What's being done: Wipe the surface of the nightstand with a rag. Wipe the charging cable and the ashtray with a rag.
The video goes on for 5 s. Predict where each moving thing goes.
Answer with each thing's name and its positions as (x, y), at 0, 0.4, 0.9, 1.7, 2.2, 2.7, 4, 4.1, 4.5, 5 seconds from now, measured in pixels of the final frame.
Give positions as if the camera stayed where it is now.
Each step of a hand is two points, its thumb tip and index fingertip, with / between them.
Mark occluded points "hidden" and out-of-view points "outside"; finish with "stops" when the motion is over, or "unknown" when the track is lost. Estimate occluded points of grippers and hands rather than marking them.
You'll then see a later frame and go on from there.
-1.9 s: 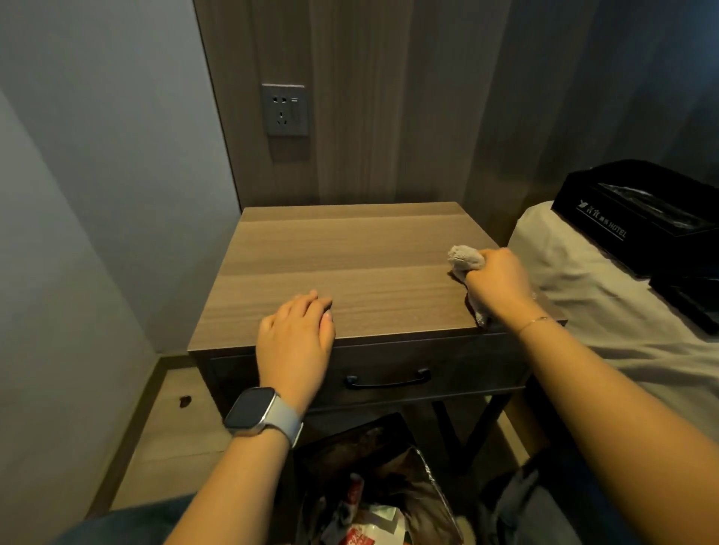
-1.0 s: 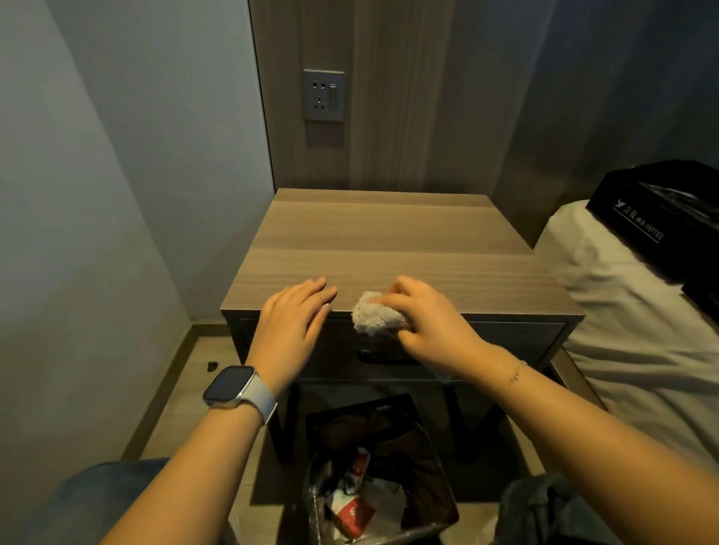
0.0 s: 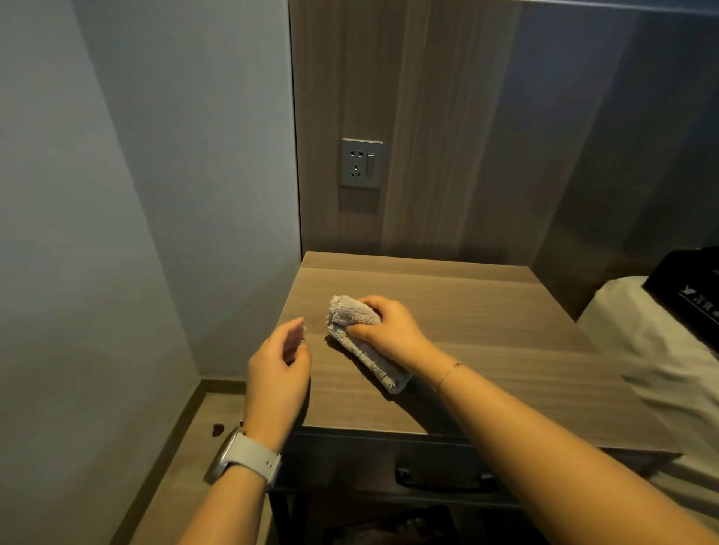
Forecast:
light grey rag: (359, 340) (374, 347) (374, 347) (374, 347) (374, 347) (374, 347) (374, 347) (374, 347) (332, 333) outside
bundled white charging cable: hidden hidden outside outside outside outside (350, 446) (338, 466) (297, 507) outside
dark teal ceramic ashtray: hidden hidden hidden outside outside outside (481, 361) (505, 358) stops
left hand: (307, 342)/(304, 314) (353, 371)/(359, 342) (579, 521)/(596, 485) outside outside outside (357, 426)/(368, 423) (338, 451)/(352, 441) (298, 501)/(306, 485) outside
right hand: (347, 328)/(347, 308) (427, 370)/(421, 338) outside/(679, 524) outside outside outside (495, 358)/(488, 334) (425, 361)/(421, 334) (327, 361)/(329, 317) outside/(459, 540)

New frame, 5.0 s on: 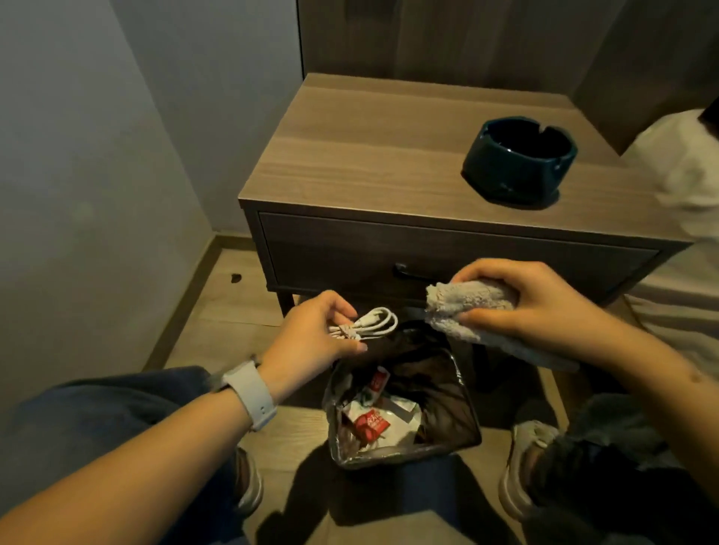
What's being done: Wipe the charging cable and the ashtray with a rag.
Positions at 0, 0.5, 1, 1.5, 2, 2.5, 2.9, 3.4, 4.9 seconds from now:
light grey rag: (472, 309) (432, 367) (413, 354) (413, 364) (409, 347) (446, 392) (435, 413) (419, 351) (415, 382)
bundled white charging cable: (362, 327) (386, 377) (371, 360) (381, 366) (375, 357) (375, 358) (377, 354) (400, 369) (374, 362)
left hand: (367, 347)/(355, 318) (387, 393)/(380, 376) (369, 370)/(363, 365) (381, 360)/(391, 366) (373, 347)/(384, 352) (385, 364)/(389, 360) (392, 362)/(398, 358) (392, 368)/(389, 370) (378, 355)/(381, 337)
right hand: (460, 323)/(447, 291) (430, 369)/(418, 354) (423, 369)/(408, 339) (422, 374)/(406, 348) (421, 352)/(405, 325) (417, 363)/(415, 356) (389, 384)/(393, 377) (414, 368)/(404, 336) (399, 365)/(398, 352)

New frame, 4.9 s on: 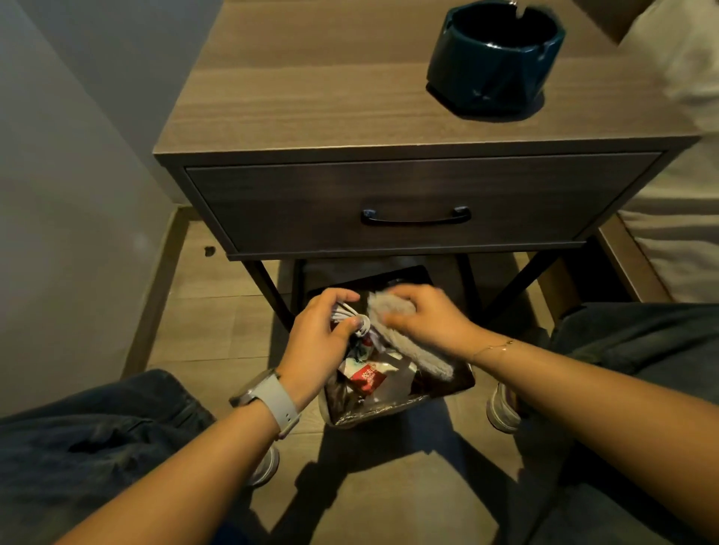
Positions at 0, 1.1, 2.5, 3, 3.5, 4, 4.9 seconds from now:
light grey rag: (402, 335) (379, 300) (392, 300) (386, 310) (473, 262) (423, 68) (606, 62)
bundled white charging cable: (353, 321) (365, 333) (366, 314) (357, 314) (350, 262) (248, 33) (240, 72)
left hand: (358, 314)/(359, 293) (367, 321)/(373, 334) (370, 324)/(376, 314) (352, 320)/(356, 308) (333, 251)/(356, 242) (225, 18)/(235, 14) (526, 6)/outside
right hand: (383, 319)/(381, 306) (378, 310)/(370, 286) (384, 306)/(369, 281) (392, 322)/(369, 298) (432, 223)/(436, 186) (373, 5)/outside outside

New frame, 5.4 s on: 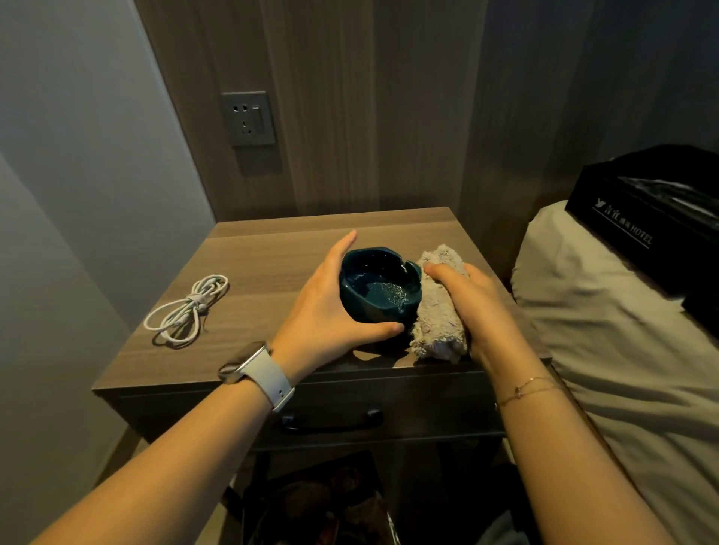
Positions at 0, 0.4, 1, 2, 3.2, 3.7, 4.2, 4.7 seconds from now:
light grey rag: (439, 309) (402, 417) outside (280, 543) outside (354, 526) (357, 537) outside
dark teal ceramic ashtray: (380, 292) (294, 382) (260, 526) outside outside outside outside outside
left hand: (403, 327)/(358, 230) (312, 464)/(263, 318) (224, 540)/(249, 482) outside/(258, 530) outside/(248, 516) (260, 531)/(271, 508) (267, 524)/(260, 494) outside/(266, 536)
right hand: (423, 265)/(428, 267) (361, 368)/(342, 346) (294, 504)/(296, 484) outside/(291, 520) outside (322, 487)/(320, 471) outside/(278, 519) outside

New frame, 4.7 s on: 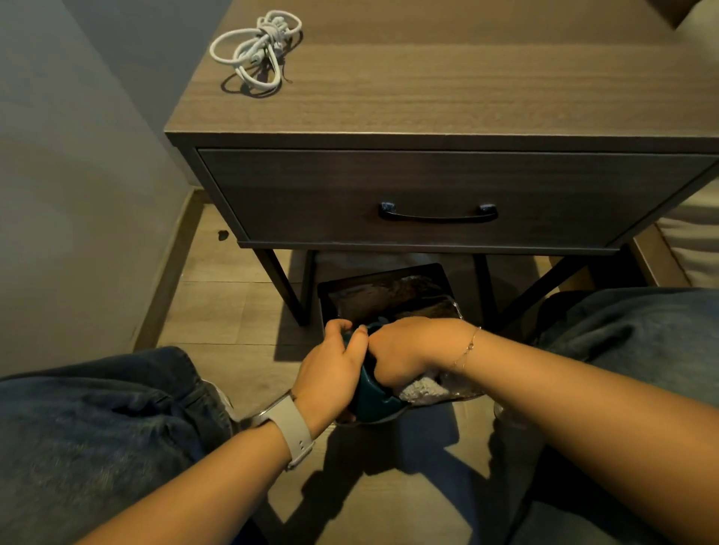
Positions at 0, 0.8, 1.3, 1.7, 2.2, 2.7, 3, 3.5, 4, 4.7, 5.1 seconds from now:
light grey rag: (429, 390) (480, 301) (482, 368) (468, 370) (463, 334) (437, 348) (432, 358) (418, 375) (410, 348) (426, 323) (445, 354)
dark teal ceramic ashtray: (374, 384) (369, 303) (411, 347) (398, 324) (378, 315) (380, 338) (384, 351) (374, 343) (379, 346) (383, 327) (377, 334)
left hand: (361, 322)/(350, 316) (372, 311)/(338, 255) (392, 376)/(423, 317) (384, 353)/(364, 290) (366, 288)/(376, 307) (367, 290)/(376, 313) (371, 304)/(376, 323) (369, 299)/(378, 319) (415, 361)/(402, 320) (406, 353)/(383, 325) (382, 317)/(372, 306)
right hand: (380, 371)/(382, 370) (455, 270)/(458, 289) (423, 300)/(415, 339) (420, 306)/(414, 321) (444, 277)/(447, 274) (418, 303)/(417, 295) (404, 315)/(402, 307) (388, 333)/(381, 323) (390, 317)/(382, 301) (411, 285)/(403, 270) (415, 317)/(411, 308)

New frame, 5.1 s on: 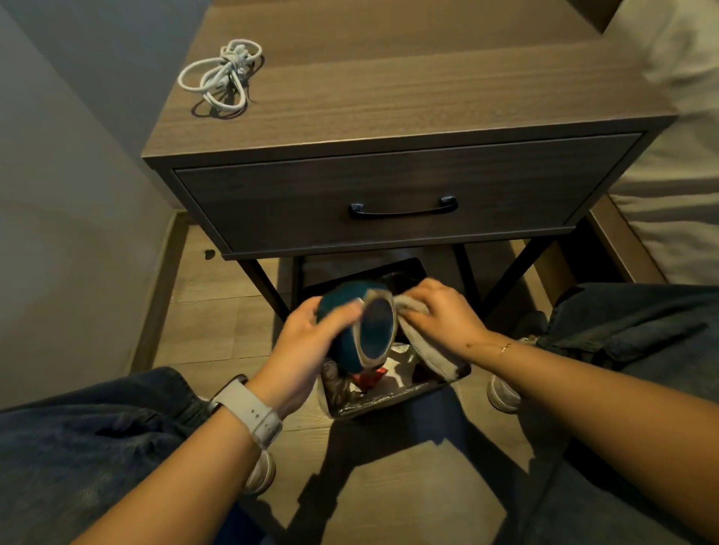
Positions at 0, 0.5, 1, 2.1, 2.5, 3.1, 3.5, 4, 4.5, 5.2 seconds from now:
light grey rag: (427, 340) (403, 310) (396, 341) (417, 290) (442, 355) (439, 351) (387, 297) (411, 400) (417, 392) (445, 350)
dark teal ceramic ashtray: (358, 326) (350, 319) (346, 331) (347, 310) (366, 317) (370, 323) (365, 318) (361, 316) (366, 318) (370, 304)
left hand: (360, 309)/(352, 301) (337, 294)/(358, 311) (340, 306)/(362, 330) (340, 286)/(350, 286) (387, 346)/(392, 326) (350, 295)/(354, 294) (344, 290)/(336, 290) (362, 312)/(340, 287) (360, 307)/(344, 293) (369, 300)/(355, 264)
right hand: (396, 309)/(392, 301) (376, 275)/(379, 261) (379, 323)/(368, 310) (418, 304)/(405, 290) (378, 298)/(388, 311) (390, 312)/(394, 313) (388, 296)/(388, 277) (360, 358)/(362, 356) (371, 354)/(379, 355) (391, 336)/(390, 337)

